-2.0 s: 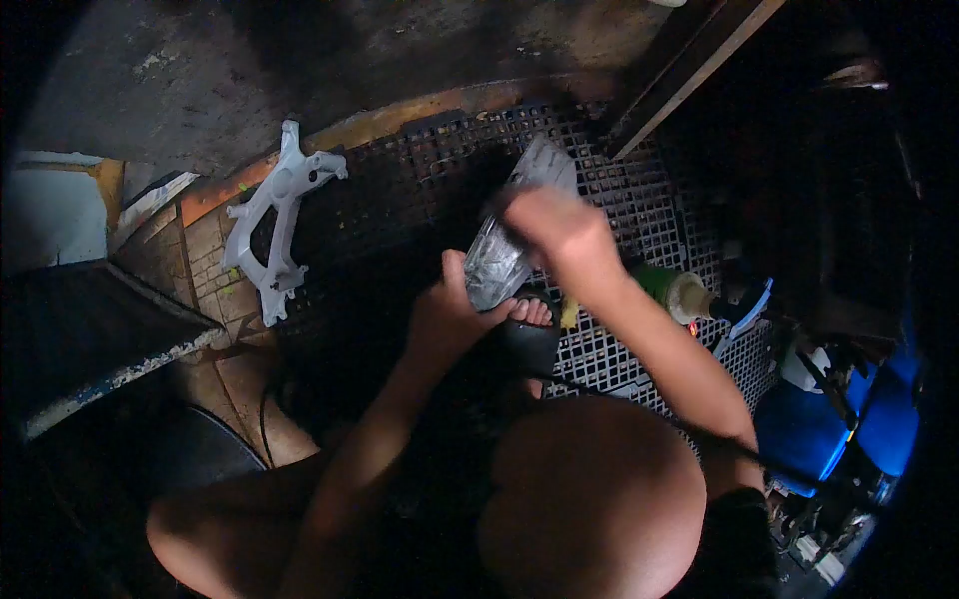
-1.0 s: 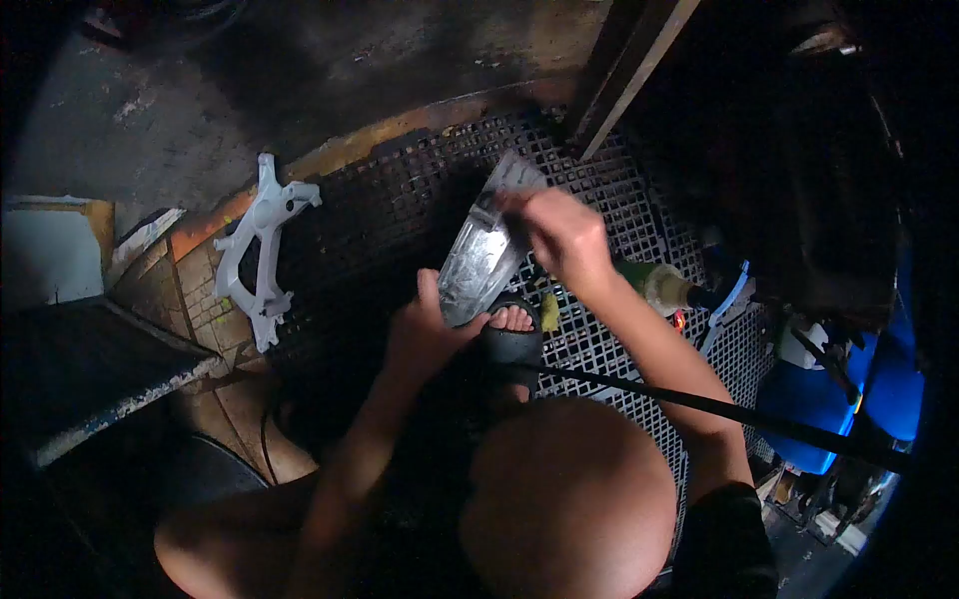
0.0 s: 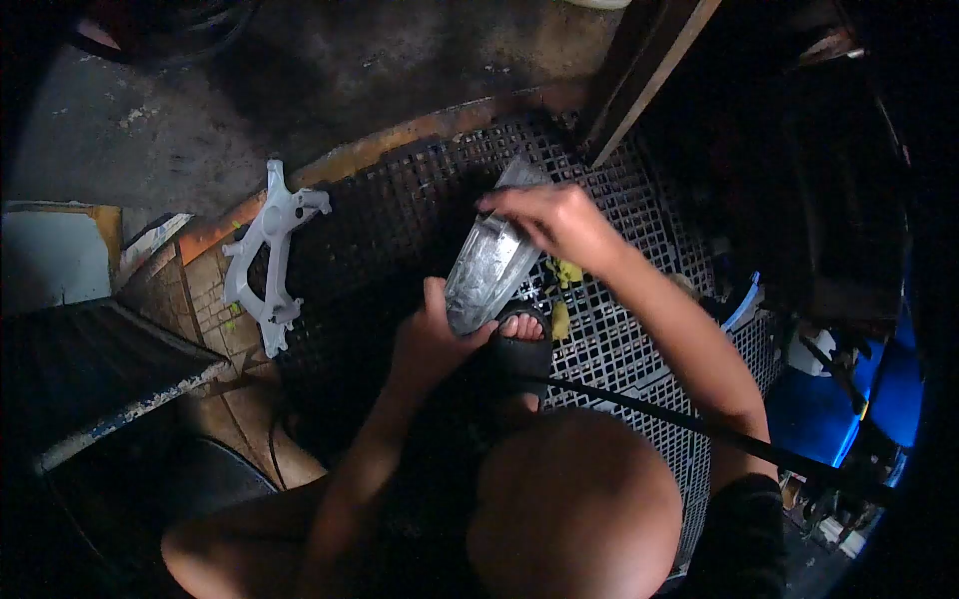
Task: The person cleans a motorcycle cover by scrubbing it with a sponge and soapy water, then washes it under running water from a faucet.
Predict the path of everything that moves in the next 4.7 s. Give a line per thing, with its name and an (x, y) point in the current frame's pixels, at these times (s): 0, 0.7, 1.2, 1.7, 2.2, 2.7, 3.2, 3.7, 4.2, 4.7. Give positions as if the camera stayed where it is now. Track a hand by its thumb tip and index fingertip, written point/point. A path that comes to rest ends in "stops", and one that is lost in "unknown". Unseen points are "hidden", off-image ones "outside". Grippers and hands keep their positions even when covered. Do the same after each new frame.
small yellow and gray scrubbing sponge: (487, 205) (490, 192) (486, 202) (482, 193) (479, 186) (474, 192) (474, 205) (482, 185) (484, 187) (508, 196)
right hand: (520, 219)/(489, 203) (526, 196)/(498, 185) (524, 212)/(497, 201) (488, 198)/(490, 186) (483, 192)/(473, 174) (483, 200)/(459, 187) (504, 208)/(478, 206) (504, 194)/(486, 194) (508, 194)/(484, 193) (527, 208)/(502, 201)

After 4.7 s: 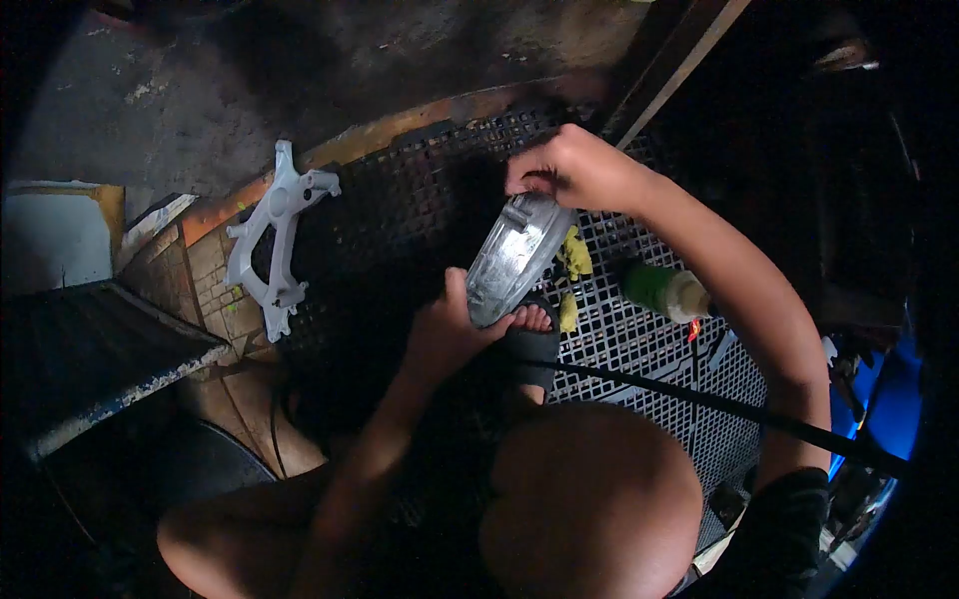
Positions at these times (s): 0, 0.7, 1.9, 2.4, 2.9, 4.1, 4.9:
gray metal motorcycle engine cover: (521, 249) (504, 245) (444, 231) (442, 240) (443, 240) (433, 243) (432, 248)
small yellow and gray scrubbing sponge: (527, 184) (505, 207) (547, 235) (496, 180) (489, 167) (462, 179) (497, 181)
left hand: (508, 322)/(467, 280) (503, 312)/(461, 275) (431, 269)/(389, 244) (418, 264)/(387, 250) (432, 267)/(388, 246) (422, 278)/(379, 241) (419, 279)/(376, 241)
right hand: (546, 196)/(521, 189) (522, 218)/(509, 200) (550, 240)/(549, 239) (491, 200)/(497, 192) (503, 183)/(496, 162) (486, 212)/(462, 180) (508, 202)/(497, 183)

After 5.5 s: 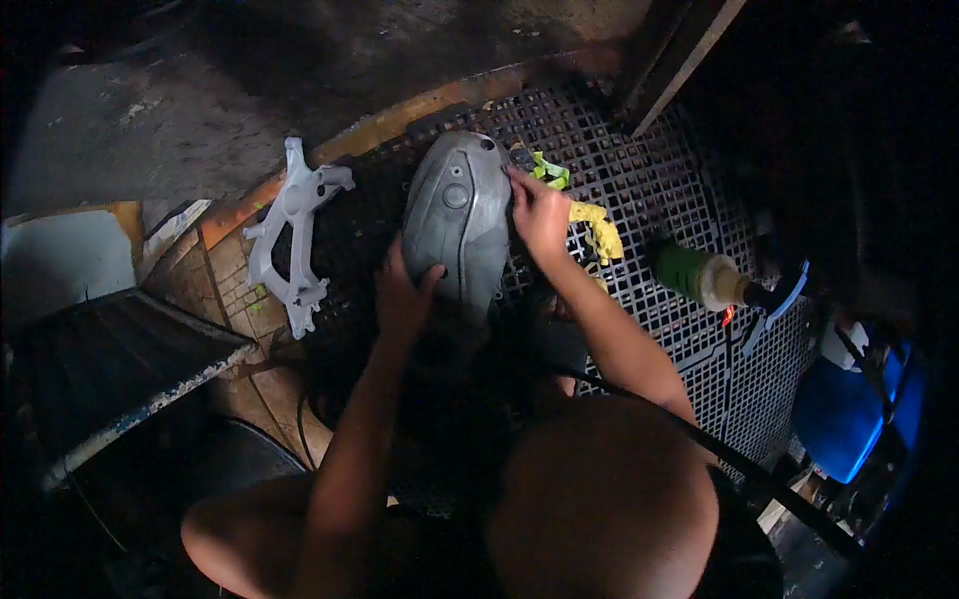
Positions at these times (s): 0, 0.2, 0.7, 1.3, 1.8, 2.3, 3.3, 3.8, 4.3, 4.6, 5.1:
gray metal motorcycle engine cover: (454, 234) (456, 234) (453, 236) (453, 233) (451, 235) (448, 244) (436, 255) (449, 244) stops
small yellow and gray scrubbing sponge: (511, 171) (509, 233) (499, 217) (464, 145) (447, 199) (445, 210) (430, 239) (436, 289) (449, 238) (448, 255) (445, 269)
left hand: (443, 267)/(400, 233) (444, 267)/(399, 235) (441, 270)/(398, 237) (442, 267)/(399, 238) (443, 269)/(401, 246) (436, 278)/(397, 244) (408, 304)/(391, 291) (418, 303)/(392, 293) stops
right hand: (519, 188)/(512, 171) (526, 238)/(511, 222) (517, 231)/(499, 206) (490, 173)/(463, 141) (470, 218)/(447, 200) (463, 228)/(442, 204) (456, 264)/(434, 241) (457, 313)/(427, 297) (476, 259)/(448, 241) (479, 276)/(452, 266) (488, 283)/(448, 273)

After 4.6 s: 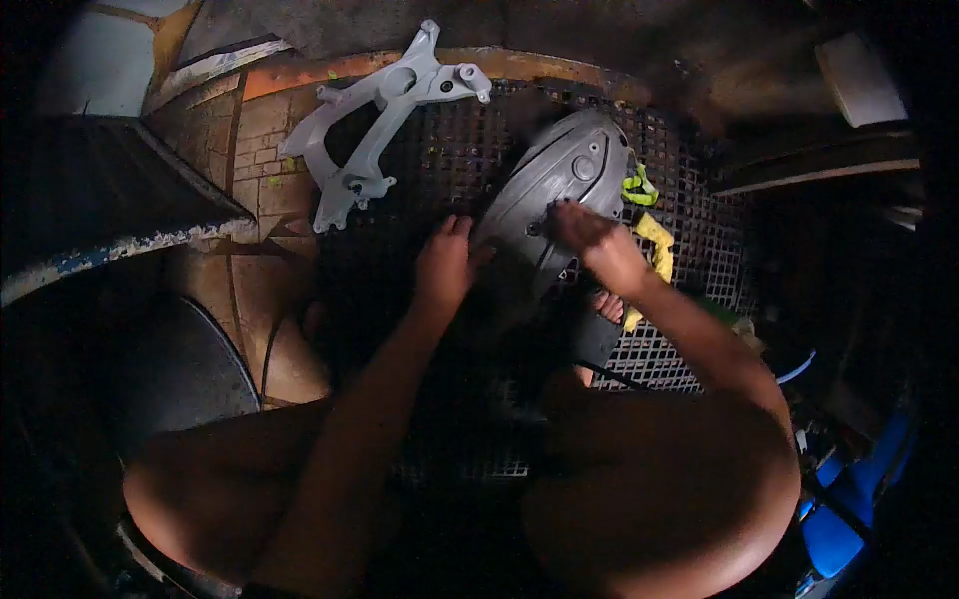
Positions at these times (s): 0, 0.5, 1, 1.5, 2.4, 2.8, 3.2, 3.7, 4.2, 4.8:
small yellow and gray scrubbing sponge: (557, 214) (543, 226) (583, 198) (581, 169) (596, 144) (592, 137) (577, 158) (576, 169) (582, 150) (579, 153)
right hand: (578, 247)/(557, 226) (578, 257)/(548, 230) (604, 227)/(584, 205) (592, 187)/(578, 157) (604, 165)/(588, 143) (612, 158)/(586, 139) (590, 171)/(570, 158) (588, 190)/(569, 174) (595, 172)/(580, 158) (591, 175)/(568, 164)

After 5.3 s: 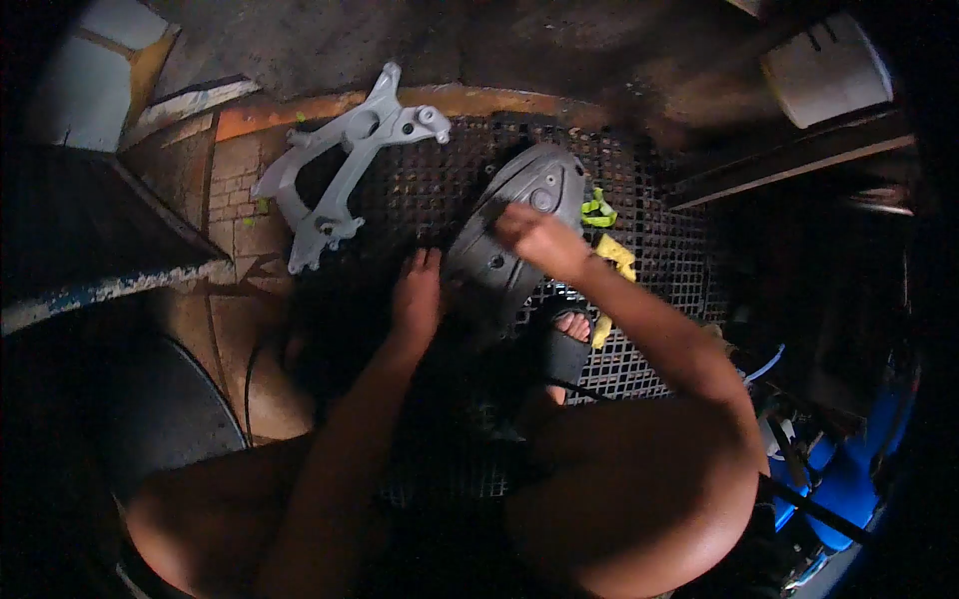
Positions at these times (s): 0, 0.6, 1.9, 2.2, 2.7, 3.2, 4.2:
gray metal motorcycle engine cover: (508, 243) (510, 239) (526, 230) (527, 232) (534, 229) (522, 232) (535, 202)
small yellow and gray scrubbing sponge: (502, 225) (553, 210) (600, 186) (545, 275) (545, 277) (582, 325) (647, 417)
left hand: (454, 281)/(436, 250) (457, 281)/(436, 252) (525, 291)/(464, 217) (512, 308)/(469, 213) (494, 295)/(478, 215) (473, 288)/(468, 213) (609, 296)/(603, 276)
right hand: (521, 246)/(505, 236) (558, 234)/(548, 215) (604, 185)/(607, 181) (553, 296)/(548, 284) (546, 296)/(544, 286) (521, 327)/(512, 315) (642, 408)/(646, 401)

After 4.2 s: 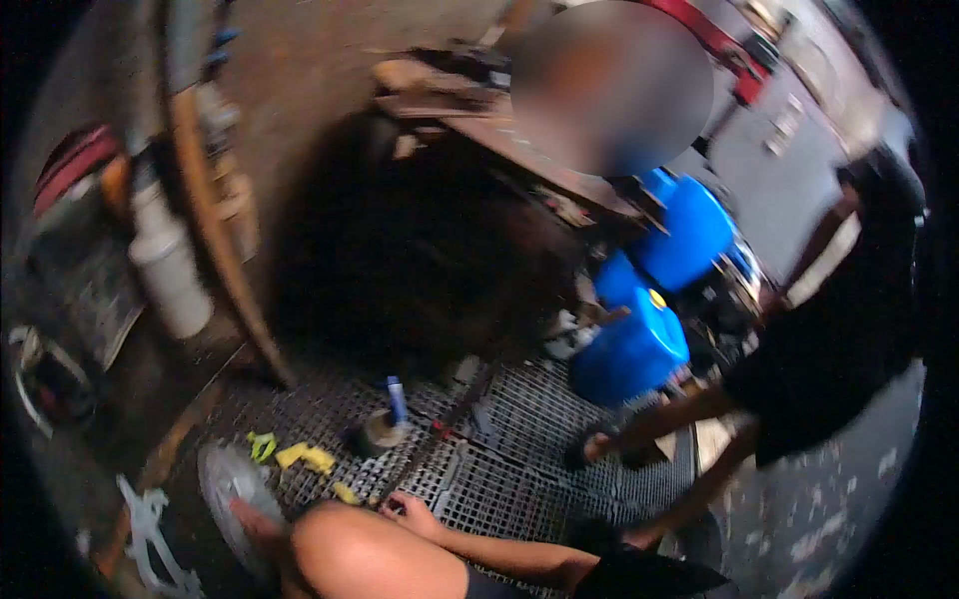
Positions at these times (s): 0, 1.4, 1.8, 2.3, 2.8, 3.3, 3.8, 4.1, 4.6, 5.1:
gray metal motorcycle engine cover: (237, 497) (268, 539) (267, 539) (240, 547) (236, 539) (251, 519) (262, 518) (276, 516) (291, 521) (266, 514)
small yellow and gray scrubbing sponge: (394, 506) hidden hidden (636, 377) (224, 540) (256, 543) (271, 516) (261, 508) (281, 448) (245, 451)
left hand: (313, 487)/(302, 483) (335, 577)/(325, 578) (344, 557)/(323, 558) (297, 556)/(298, 564) (309, 561)/(301, 569) (348, 556)/(317, 563) (358, 550)/(322, 561) (370, 544)/(340, 554) (369, 563)/(337, 570) (298, 517)/(250, 535)
right hand: (383, 509)/(382, 503) (383, 561)/(383, 554) (378, 559)/(375, 544) (636, 386)/(633, 366) (238, 550)/(226, 534) (274, 539)/(248, 545) (302, 514)/(291, 514) (276, 515)/(266, 514) (280, 446)/(277, 437) (253, 454)/(245, 448)

